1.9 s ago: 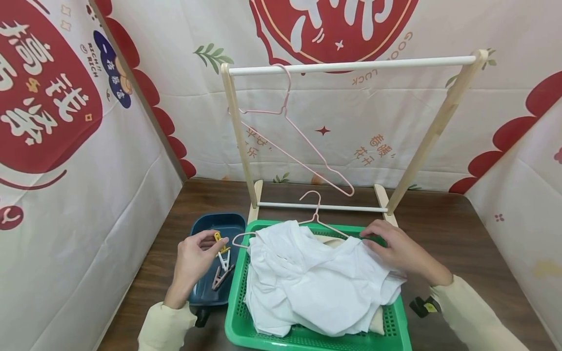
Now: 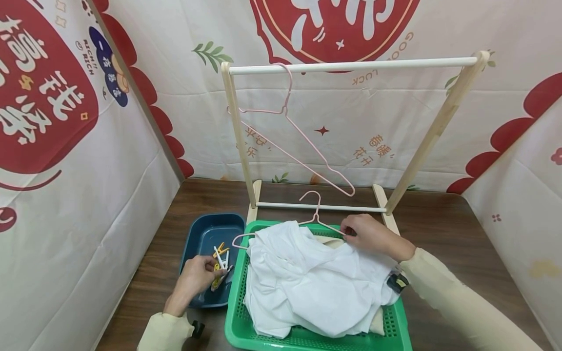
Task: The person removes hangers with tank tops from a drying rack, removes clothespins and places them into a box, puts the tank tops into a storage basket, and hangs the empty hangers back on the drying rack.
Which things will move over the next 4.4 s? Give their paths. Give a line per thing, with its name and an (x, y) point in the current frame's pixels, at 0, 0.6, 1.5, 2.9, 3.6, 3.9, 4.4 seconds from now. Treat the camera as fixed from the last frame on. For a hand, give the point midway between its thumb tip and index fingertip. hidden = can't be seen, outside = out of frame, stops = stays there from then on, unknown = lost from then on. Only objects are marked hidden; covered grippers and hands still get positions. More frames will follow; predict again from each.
yellow clothespin: (216, 277) (217, 280) (228, 291) stops
pink wire hanger: (315, 220) (316, 217) (322, 228) (322, 244) (329, 253) (334, 255) (341, 253)
left hand: (230, 272) (232, 274) (231, 246) (300, 247) (297, 254) (289, 257) (276, 253)
right hand: (352, 235) (354, 234) (361, 247) (364, 261) (358, 266) (366, 267) (375, 261)

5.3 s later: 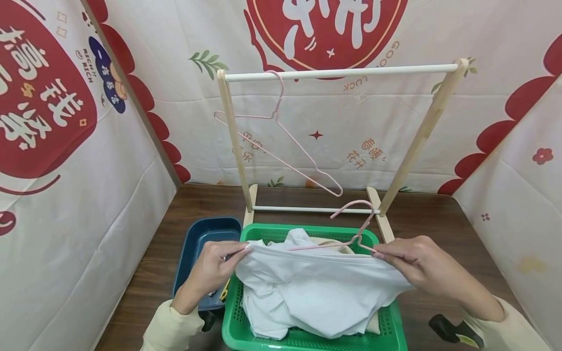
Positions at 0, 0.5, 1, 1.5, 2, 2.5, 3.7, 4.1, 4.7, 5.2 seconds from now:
pink wire hanger: (350, 244) (356, 239) (348, 224) (329, 222) (328, 216) (356, 182) (432, 165) (422, 174) (407, 170) (395, 164)
left hand: (260, 250) (256, 246) (258, 246) (263, 253) (268, 261) (271, 270) (273, 280) (269, 281) (261, 278) (256, 274)
right hand: (386, 256) (393, 254) (393, 249) (373, 239) (370, 232) (397, 216) (474, 204) (455, 202) (432, 192) (414, 175)

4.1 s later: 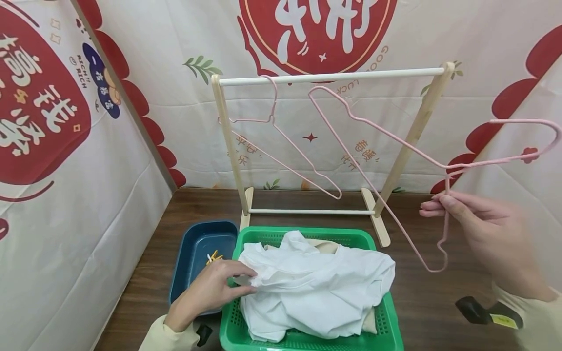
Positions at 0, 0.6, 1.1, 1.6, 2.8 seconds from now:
pink wire hanger: (413, 174) (399, 170) (387, 164) (389, 153) (385, 141)
left hand: (266, 283) (258, 280) (252, 276) (249, 274) (250, 270)
right hand: (445, 199) (423, 191) (405, 175) (403, 153) (396, 132)

